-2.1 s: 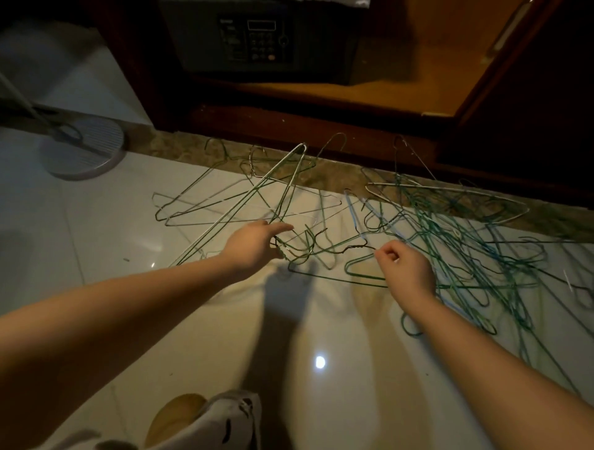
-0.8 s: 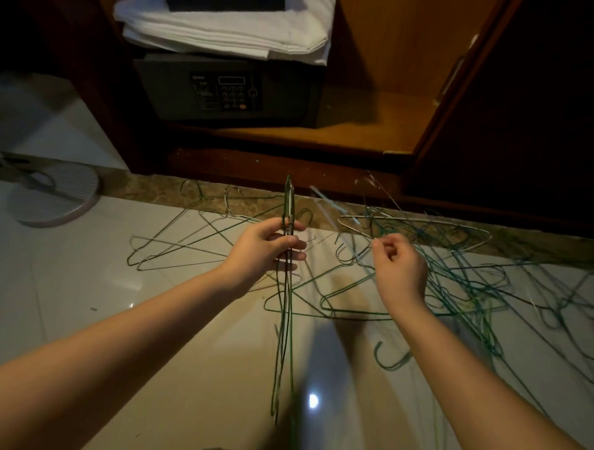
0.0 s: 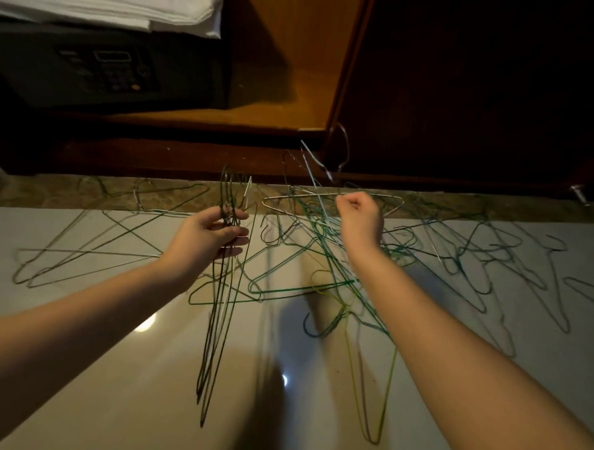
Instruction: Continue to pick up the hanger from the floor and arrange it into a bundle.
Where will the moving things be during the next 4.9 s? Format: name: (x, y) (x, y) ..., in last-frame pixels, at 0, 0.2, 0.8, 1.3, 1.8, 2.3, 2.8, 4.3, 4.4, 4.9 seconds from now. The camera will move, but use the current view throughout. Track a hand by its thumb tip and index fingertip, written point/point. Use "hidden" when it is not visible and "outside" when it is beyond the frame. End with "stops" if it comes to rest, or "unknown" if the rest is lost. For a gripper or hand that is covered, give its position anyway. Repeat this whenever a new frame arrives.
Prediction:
bundle of wire hangers: (223, 288) (231, 271) (217, 282) (223, 295) (249, 293) (270, 301) (265, 297) (269, 293) (263, 294) (238, 303)
light blue wire hanger: (348, 237) (275, 243) (239, 270) (233, 300) (255, 298) (279, 302) (273, 299) hidden hidden hidden
yellow-green wire hanger: (368, 357) (368, 357) (368, 357) (368, 357) (376, 331) (431, 332) (445, 335) (295, 273) (286, 273) (246, 286)
left hand: (237, 225)/(247, 214) (242, 223)/(248, 209) (224, 229)/(224, 208) (233, 247)/(236, 236) (259, 250)/(265, 244) (282, 252)/(288, 245) (276, 249)/(283, 243) (280, 254)/(287, 234) (273, 255)/(278, 236) (255, 257)/(259, 239)
right hand: (339, 195)/(336, 201) (268, 204)/(265, 209) (234, 239)/(228, 239) (275, 265)/(280, 255) (333, 307)/(333, 297) (443, 291)/(431, 298) (459, 296)/(449, 287) (285, 234)/(281, 232) (277, 238)/(279, 231) (256, 247)/(253, 239)

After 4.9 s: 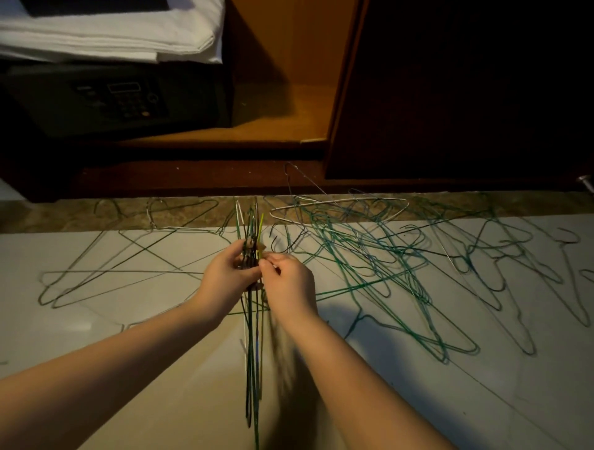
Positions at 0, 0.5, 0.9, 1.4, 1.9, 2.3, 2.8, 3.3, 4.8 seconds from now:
bundle of wire hangers: (251, 311) (243, 281) (237, 277) (217, 282) (206, 286) (191, 260) (190, 279) (149, 288) (90, 282)
yellow-green wire hanger: (260, 292) (263, 250) (257, 243) (235, 248) (204, 268) hidden hidden hidden hidden
teal wire hanger: hidden (370, 258) (370, 264) (365, 253) (282, 241) (203, 249) (191, 280) (149, 298) hidden
left hand: (266, 265)/(269, 247) (256, 240)/(260, 231) (239, 237)/(244, 229) (214, 237)/(218, 228) (196, 231)/(199, 223) (194, 214)/(183, 206) (183, 231)/(168, 211) (144, 245)/(142, 232) (70, 238)/(61, 226)
right hand: (266, 255)/(263, 248) (335, 248)/(335, 235) (340, 256)/(336, 249) (345, 235)/(342, 238) (283, 237)/(278, 242) (221, 252)/(219, 237) (210, 277)/(198, 270) (253, 271)/(250, 269) (252, 238)/(251, 241)

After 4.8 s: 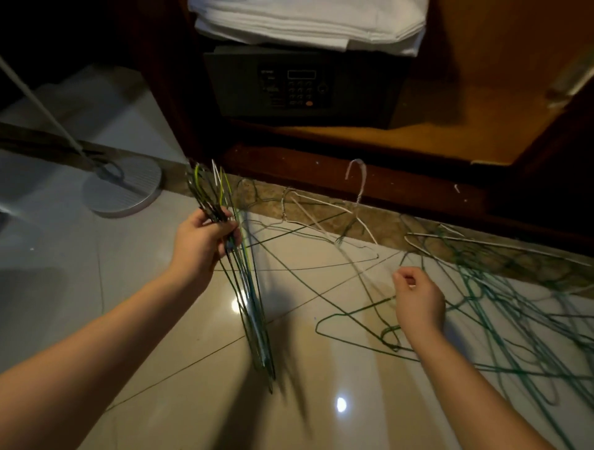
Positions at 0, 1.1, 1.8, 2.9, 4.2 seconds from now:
bundle of wire hangers: (239, 274) (302, 274) (277, 282) (329, 281) (350, 334)
white wire hanger: (351, 246) (318, 275) (285, 286) (340, 297) hidden
green wire hanger: (329, 274) (329, 274) (329, 274) (380, 252) (386, 299)
left hand: (232, 226)/(231, 214) (304, 223)/(300, 202) (277, 232)/(280, 219) (330, 231)/(329, 218) (389, 279)/(390, 264)
right hand: (396, 271)/(392, 273) (323, 296)/(322, 299) (369, 308)/(376, 297) (399, 289)/(401, 290) (394, 218)/(380, 216)

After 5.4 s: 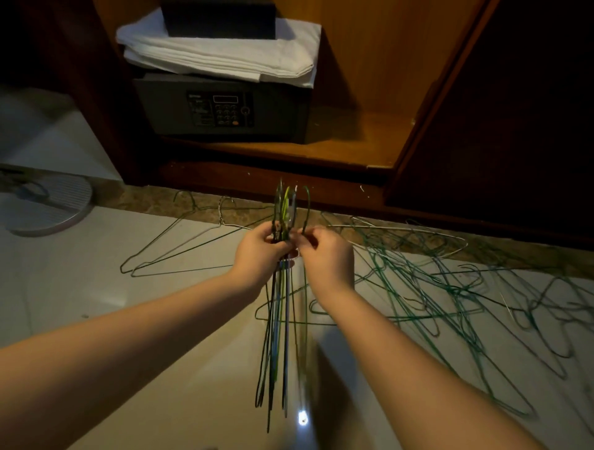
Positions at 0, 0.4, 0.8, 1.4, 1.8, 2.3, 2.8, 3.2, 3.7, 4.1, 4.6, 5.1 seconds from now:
bundle of wire hangers: (279, 297) (299, 276) (280, 279) (160, 259) (142, 266) (95, 285) (94, 291) (126, 284) (198, 277) (226, 273) (203, 279) (134, 285)
green wire hanger: (299, 297) (312, 282) (288, 278) hidden hidden hidden hidden hidden hidden hidden hidden hidden
thin silver wire hanger: (221, 252) (221, 252) (221, 252) (221, 252) (245, 248) (241, 251) (250, 261) (264, 263) (278, 261) (242, 257) (219, 281) hidden
dark green wire hanger: (193, 237) (193, 237) (193, 237) (193, 237) (193, 237) (193, 237) (197, 265) (209, 276) stops
left hand: (294, 238)/(299, 230) (311, 228)/(313, 215) (292, 240)/(294, 224) (163, 224)/(162, 210) (142, 232)/(139, 219) (93, 247)/(87, 234) (91, 251)/(86, 239) (123, 242)/(119, 229) (196, 230)/(192, 218) (211, 225)/(206, 213) (199, 231)/(191, 219) (131, 238)/(128, 226)
right hand: (294, 228)/(298, 232) (312, 217)/(309, 217) (298, 228)/(289, 219) (263, 260)/(265, 255) (300, 246)/(300, 245) (182, 258)/(188, 244) (211, 286)/(213, 284) (241, 299)/(244, 294) (273, 278)/(267, 282) (251, 276)/(242, 286) (223, 295)/(216, 307) (228, 264)/(228, 262)

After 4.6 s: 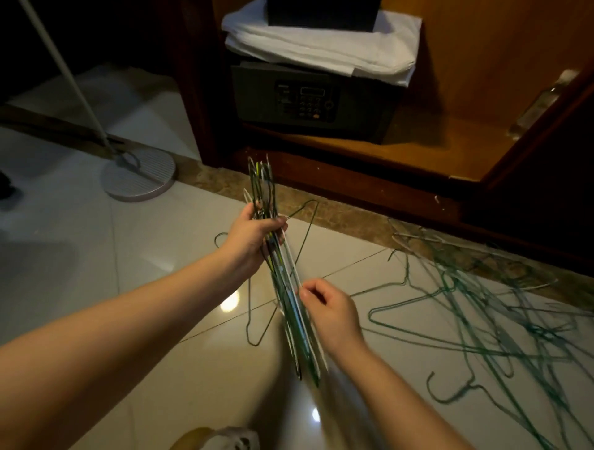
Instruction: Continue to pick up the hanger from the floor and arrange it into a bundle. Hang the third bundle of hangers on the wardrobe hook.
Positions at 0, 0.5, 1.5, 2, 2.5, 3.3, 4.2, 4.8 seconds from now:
bundle of wire hangers: (281, 269) (216, 263) (175, 268) (291, 254) (407, 295) (492, 113) hidden hidden
dark green wire hanger: (271, 269) (271, 269) (273, 240) (327, 251) (421, 297) hidden hidden hidden
left hand: (283, 221)/(278, 208) (218, 218)/(218, 206) (175, 230)/(177, 221) (291, 212)/(291, 201) (403, 243)/(414, 219) (474, 78)/(471, 62) unknown
right hand: (300, 288)/(295, 300) (295, 256)/(293, 253) (269, 211)/(274, 214) (315, 203)/(320, 213) (408, 232)/(400, 229) (486, 106)/(484, 102) unknown

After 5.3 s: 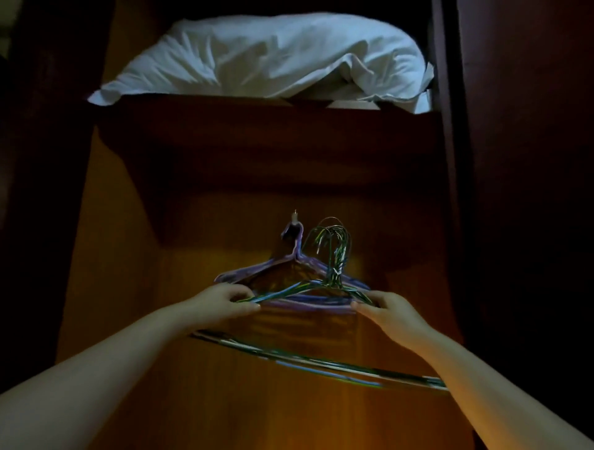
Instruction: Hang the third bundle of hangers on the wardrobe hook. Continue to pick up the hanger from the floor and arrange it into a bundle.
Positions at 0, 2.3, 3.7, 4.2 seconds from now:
bundle of wire hangers: (325, 320) (292, 279) (275, 373) hidden
left hand: (261, 304)/(255, 309) (238, 279)/(233, 271) outside unknown
right hand: (349, 301)/(349, 305) (298, 239)/(295, 215) outside outside

